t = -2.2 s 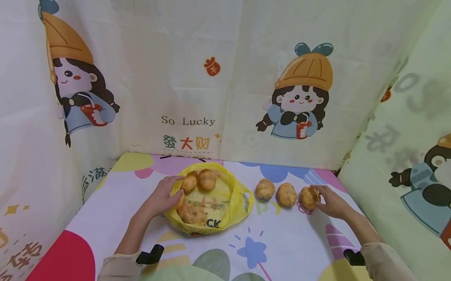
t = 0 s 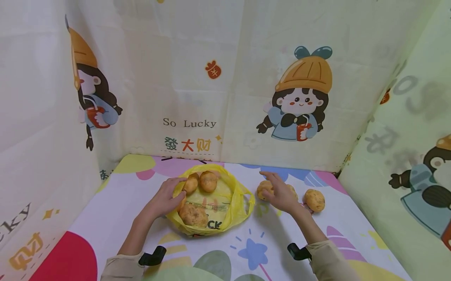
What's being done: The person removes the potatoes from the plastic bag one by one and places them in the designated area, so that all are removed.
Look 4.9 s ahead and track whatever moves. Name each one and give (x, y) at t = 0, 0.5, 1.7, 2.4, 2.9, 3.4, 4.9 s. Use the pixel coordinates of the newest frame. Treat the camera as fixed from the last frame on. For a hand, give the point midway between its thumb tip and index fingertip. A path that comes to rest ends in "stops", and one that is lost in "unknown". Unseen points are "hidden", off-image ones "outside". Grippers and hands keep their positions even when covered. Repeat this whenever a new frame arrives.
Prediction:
right hand: (262, 184) (250, 182) (224, 182) (214, 182) (210, 182) stops

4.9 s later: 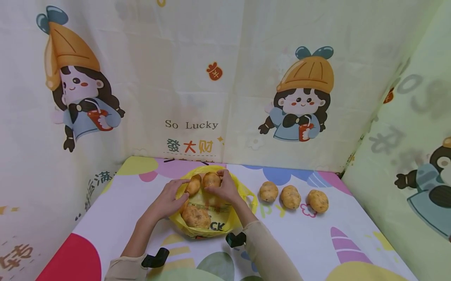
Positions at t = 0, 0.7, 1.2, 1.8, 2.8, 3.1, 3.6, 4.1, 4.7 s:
smooth oval potato: (211, 183) (214, 184) (216, 186) (222, 192) (240, 201) (247, 204) (256, 206) (263, 208) (266, 210)
right hand: (211, 182) (212, 186) (214, 188) (221, 195) (239, 205) (247, 207) (257, 209) (264, 210) (268, 211)

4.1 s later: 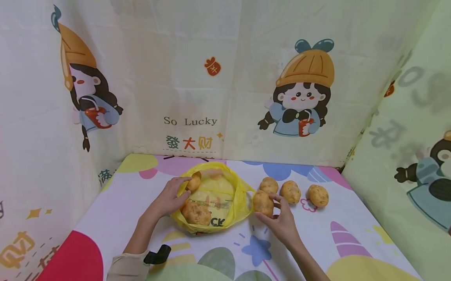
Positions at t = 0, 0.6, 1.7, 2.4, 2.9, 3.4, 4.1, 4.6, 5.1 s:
right hand: (264, 206) (268, 207) (269, 206) (257, 199) (242, 197) (225, 196) (208, 201) (202, 210) (198, 213)

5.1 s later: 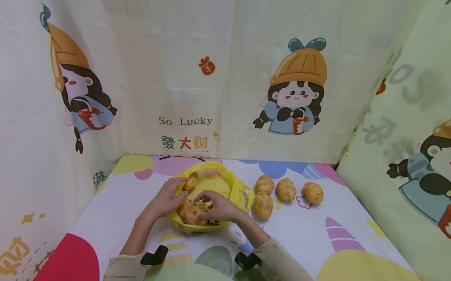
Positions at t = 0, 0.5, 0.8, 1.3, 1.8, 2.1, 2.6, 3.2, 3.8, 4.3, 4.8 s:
large mottled potato: (192, 213) (191, 212) (191, 213) (195, 214) (202, 211) (207, 211) (217, 211) (233, 207) (244, 204) (255, 200) (267, 198)
right hand: (194, 212) (193, 214) (192, 215) (196, 215) (203, 213) (209, 213) (220, 214) (237, 210) (249, 207) (260, 203) (272, 201)

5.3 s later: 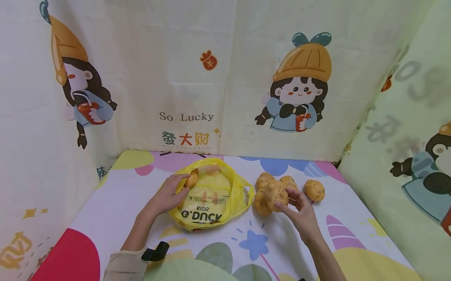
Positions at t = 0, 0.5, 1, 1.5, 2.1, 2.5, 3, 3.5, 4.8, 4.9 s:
large mottled potato: (276, 196) (285, 199) (289, 204) (287, 208) stops
right hand: (282, 198) (292, 200) (295, 205) (293, 208) (296, 209) (298, 206) (297, 199) (293, 195) (262, 186) (260, 186)

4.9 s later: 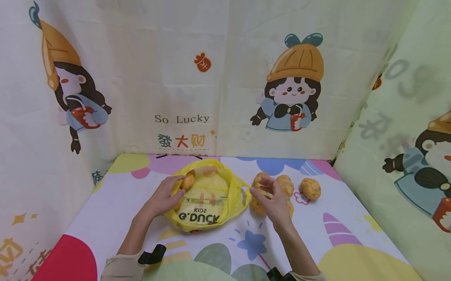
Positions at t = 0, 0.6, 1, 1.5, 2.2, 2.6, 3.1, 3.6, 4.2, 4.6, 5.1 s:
right hand: (256, 186) (237, 187) (226, 189) (214, 192) (200, 197) (190, 200) (184, 201) (178, 201) stops

